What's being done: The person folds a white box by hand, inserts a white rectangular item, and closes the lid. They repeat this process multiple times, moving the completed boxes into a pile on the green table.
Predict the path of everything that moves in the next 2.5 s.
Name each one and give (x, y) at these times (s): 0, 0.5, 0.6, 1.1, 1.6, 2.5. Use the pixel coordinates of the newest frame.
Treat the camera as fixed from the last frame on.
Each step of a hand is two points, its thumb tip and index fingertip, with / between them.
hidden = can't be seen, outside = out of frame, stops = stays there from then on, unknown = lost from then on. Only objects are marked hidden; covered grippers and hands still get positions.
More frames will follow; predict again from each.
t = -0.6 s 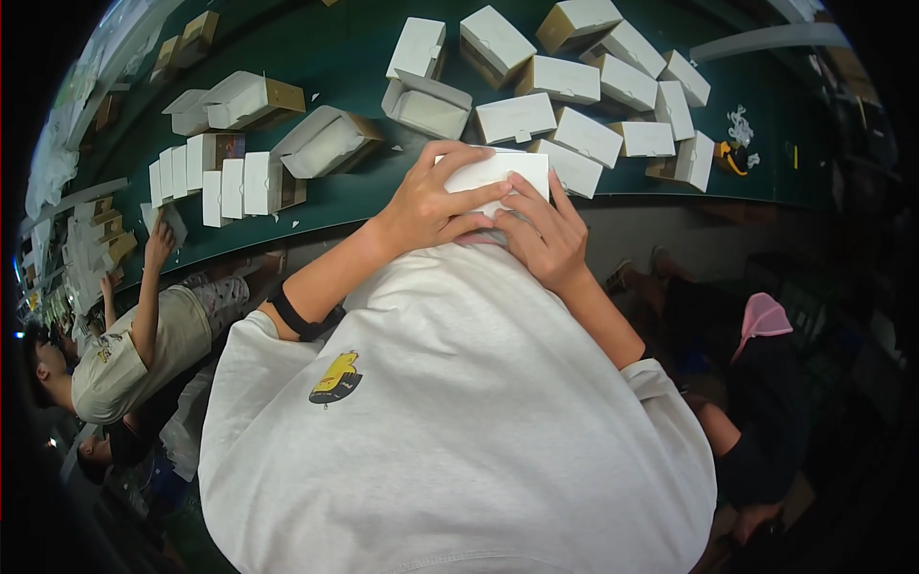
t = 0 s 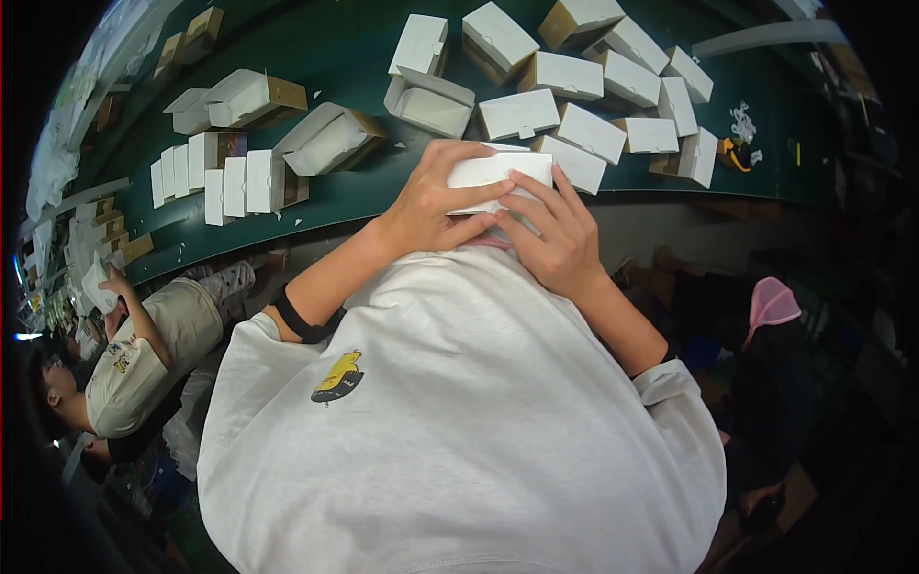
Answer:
right hand: (507, 225)/(502, 219) (503, 208)/(518, 197) (505, 201)/(522, 182) (502, 208)/(506, 184) (499, 225)/(497, 213) (506, 224)/(505, 213)

